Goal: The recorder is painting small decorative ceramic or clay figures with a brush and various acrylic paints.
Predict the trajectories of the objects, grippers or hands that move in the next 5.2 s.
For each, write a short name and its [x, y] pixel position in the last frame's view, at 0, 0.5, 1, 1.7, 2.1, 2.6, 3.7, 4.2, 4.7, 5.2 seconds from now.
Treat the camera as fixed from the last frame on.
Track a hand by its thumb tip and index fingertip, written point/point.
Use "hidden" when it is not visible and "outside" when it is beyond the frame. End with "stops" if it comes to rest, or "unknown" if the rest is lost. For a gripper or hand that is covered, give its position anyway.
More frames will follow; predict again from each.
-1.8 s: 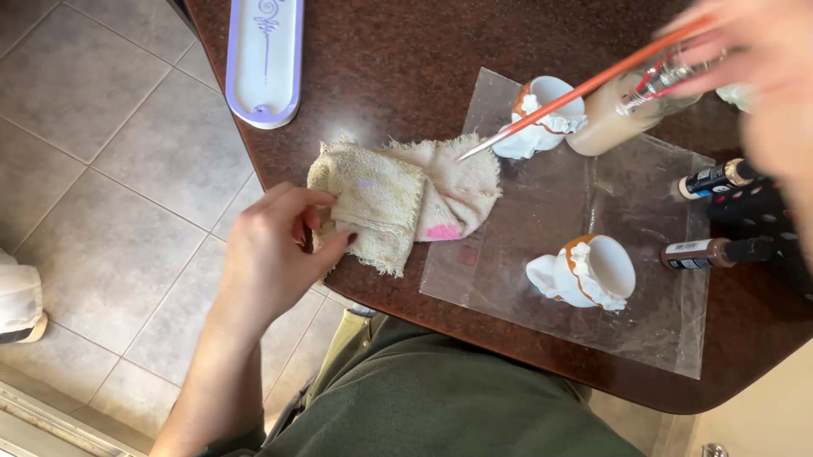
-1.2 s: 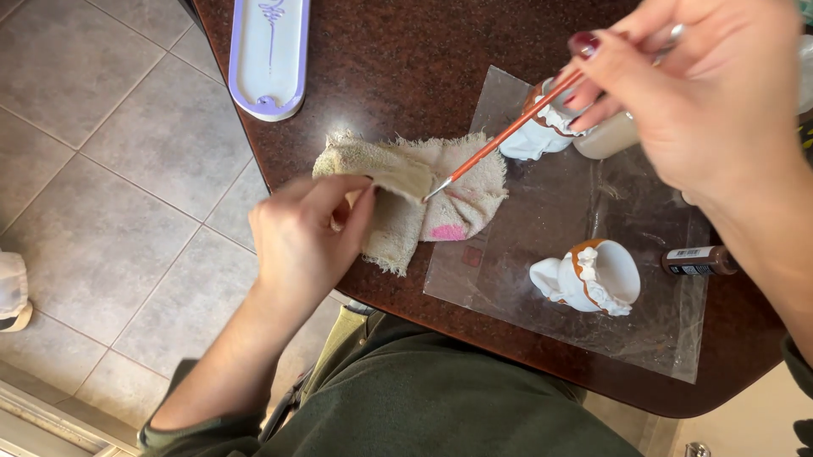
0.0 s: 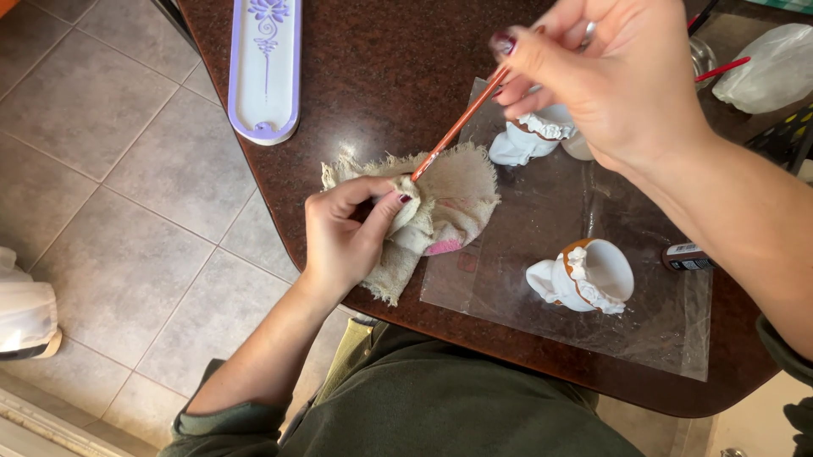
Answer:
orange-handled paintbrush: [467, 114] [480, 109] [550, 96] [502, 166] [515, 235] [610, 138] [694, 52] [716, 52] [695, 52] [670, 53]
paint-stained beige rag: [417, 216] [421, 217] [413, 221] [408, 222] [407, 222] [404, 214] [376, 231] [405, 221] stops
left hand: [399, 195]/[402, 185] [396, 207]/[396, 181] [372, 192]/[383, 176] [359, 187]/[376, 177] [359, 187]/[375, 177] [345, 169]/[354, 156] [309, 180]/[324, 198] [351, 198]/[371, 185] [350, 196]/[370, 173] [352, 191]/[379, 167]
right hand: [509, 40]/[514, 55] [527, 56]/[528, 70] [627, 31]/[616, 40] [523, 166]/[525, 148] [560, 258]/[543, 253] [731, 82]/[710, 110] outside/[727, 19] [755, 6]/[748, 19] unknown

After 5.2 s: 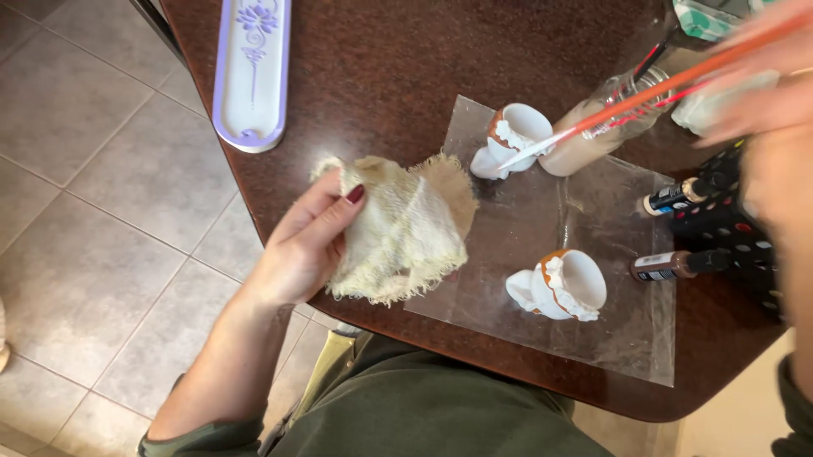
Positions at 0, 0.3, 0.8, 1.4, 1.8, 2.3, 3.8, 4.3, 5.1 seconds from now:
orange-handled paintbrush: [648, 94] [488, 149] [515, 165] [504, 178] [493, 153] [491, 168] [642, 303] stops
paint-stained beige rag: [400, 228] [411, 241] [401, 241] [408, 250] [408, 240] [410, 231] [391, 184] [392, 181] [395, 176]
left hand: [353, 201]/[380, 180] [355, 229]/[400, 199] [386, 262]/[410, 219] [371, 260]/[405, 229] [410, 248]/[419, 243] [381, 243]/[389, 234] [333, 230]/[337, 192] unknown
right hand: [730, 69]/[707, 79] [550, 87]/[542, 91] [588, 120]/[589, 112] [552, 117]/[544, 128] [536, 103]/[534, 115] [566, 118]/[558, 124] [721, 379]/[732, 370] [710, 360]/[717, 351] outside

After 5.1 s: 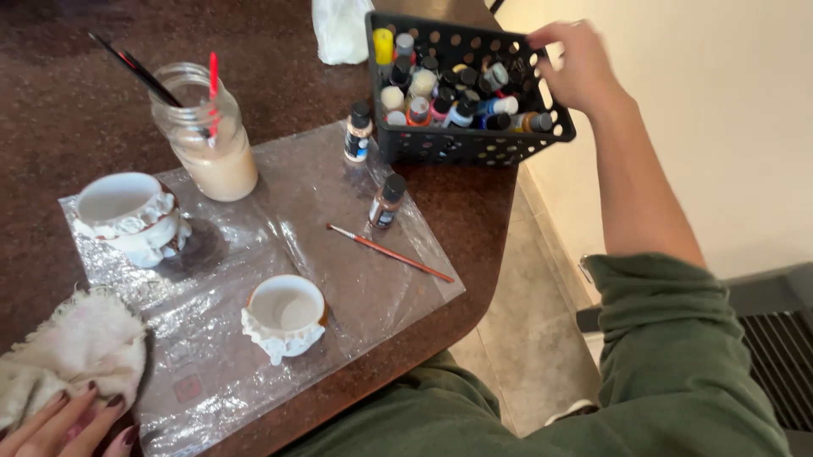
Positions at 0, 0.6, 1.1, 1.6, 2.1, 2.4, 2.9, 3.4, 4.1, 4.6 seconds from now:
brown paint bottle with black cap: hidden [537, 12] [537, 27] [494, 51] hidden hidden hidden hidden hidden hidden
blue paint bottle with black cap: [493, 122] [493, 122] [493, 122] [493, 122] [493, 122] [493, 122] [493, 122] [456, 122] [477, 133] [477, 133]
left hand: [125, 425]/[110, 404] [96, 428]/[71, 407] [146, 413]/[131, 397] [137, 412]/[117, 400] [134, 410]/[119, 402] [134, 409]/[122, 402] [132, 416]/[121, 404] [139, 426]/[128, 412] [143, 425]/[136, 409] [148, 419]/[141, 405]
right hand: [547, 54]/[540, 38] [574, 10]/outside [562, 23]/[565, 6] [506, 47]/[502, 39] [494, 48]/[500, 35] [489, 122]/[486, 114] [536, 109]/[526, 101] [491, 119]/[492, 107] [496, 83]/[494, 68] [528, 124]/[533, 114]

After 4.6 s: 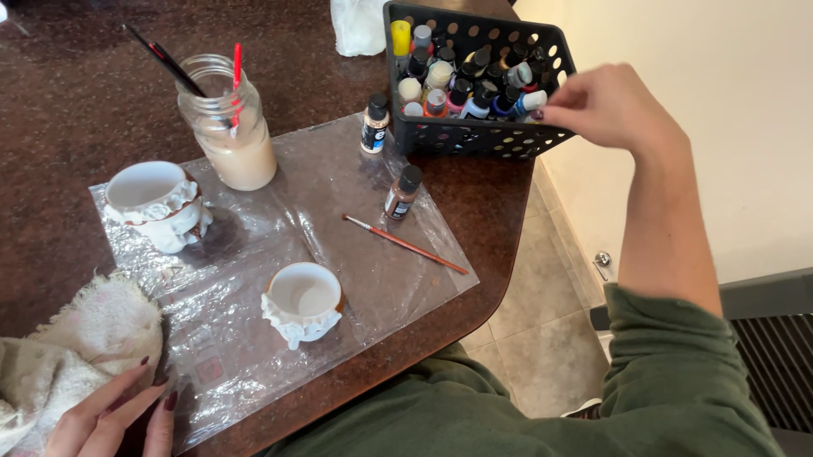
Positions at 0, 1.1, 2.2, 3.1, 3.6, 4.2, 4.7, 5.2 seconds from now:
black perforated basket of paints: [478, 84] [481, 127] stops
ochre paint bottle: [531, 114] [531, 114] [527, 173] [207, 349] [184, 436] [187, 401] [189, 379] outside
small gray bottle cap: [548, 114] [548, 114] hidden hidden [281, 257] [272, 270] [264, 283] [251, 329]
left hand: [165, 403]/[158, 389] [90, 389]/[82, 380] unknown
right hand: [549, 118]/[554, 109] [595, 70]/[596, 67] [535, 176]/[544, 161] [165, 281]/[223, 261] outside/[92, 399] [353, 407]/[337, 389] [241, 334]/[217, 292] [224, 446]/[257, 413]

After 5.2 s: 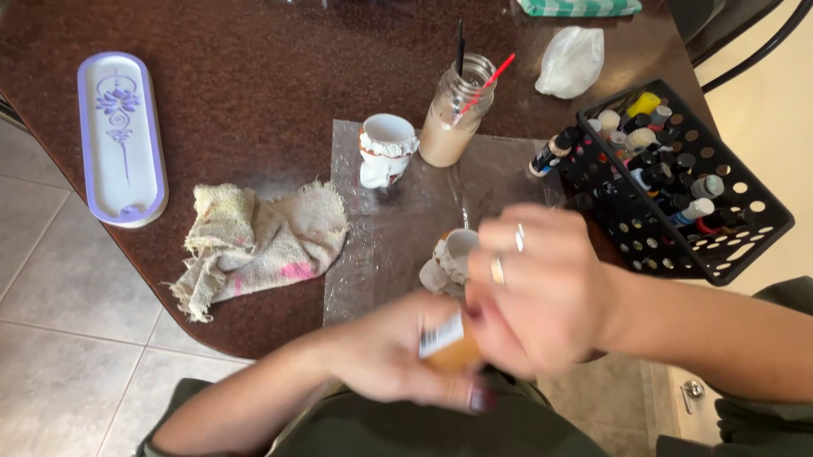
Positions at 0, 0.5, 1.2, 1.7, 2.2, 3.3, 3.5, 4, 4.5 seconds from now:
orange-handled paintbrush: [543, 266] [543, 266] [543, 266] [543, 266] [543, 266] [648, 346] [661, 328] [609, 335] [572, 375]
ochre paint bottle: [451, 340] [437, 308] [431, 308] [376, 249] [372, 235] [377, 242] stops
small gray bottle cap: [476, 248] [479, 276] [613, 263] [521, 293] [510, 296] stops
white figurine pot with ochre hair: [450, 261] [450, 261] [450, 261] [450, 261] [450, 261] [457, 282] [457, 303] [449, 306] [464, 322]
left hand: [471, 381]/[464, 351] [472, 362]/[472, 329] [438, 344]/[448, 336] [388, 266]/[383, 236] [372, 258]/[362, 228] [433, 304]/[451, 293] [446, 342]/[439, 317] [444, 328]/[440, 294] [455, 350]/[454, 313]
right hand: [472, 299]/[492, 292] [487, 312]/[460, 252] [619, 288]/[629, 235] [521, 311]/[540, 272] [556, 301]/[567, 280] [653, 362]/[637, 337] [664, 345]/[650, 335] [591, 354]/[602, 323] [500, 387]/[544, 361]

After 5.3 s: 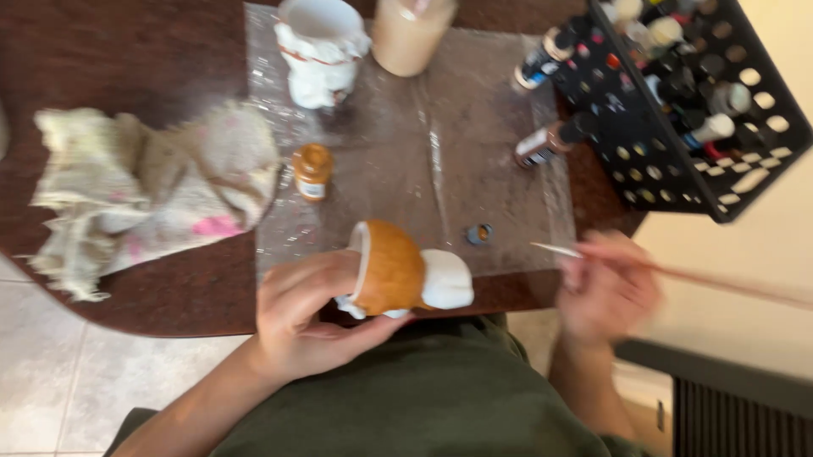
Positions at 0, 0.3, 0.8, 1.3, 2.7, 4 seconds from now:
orange-handled paintbrush: [661, 270] [593, 245] [586, 240] [631, 238] [461, 385] [509, 364]
white figurine pot with ochre hair: [400, 270] [404, 279] [405, 276] [403, 272] [401, 288] [407, 287]
left hand: [404, 314]/[381, 279] [412, 311]/[382, 286] [410, 307]/[382, 279] [407, 303]/[379, 275] [399, 335]/[383, 300] [402, 337]/[386, 301]
right hand: [612, 263]/[598, 252] [525, 231]/[519, 234] [523, 228]/[514, 233] [564, 231]/[560, 231] [456, 341]/[454, 325] [485, 329]/[483, 310]

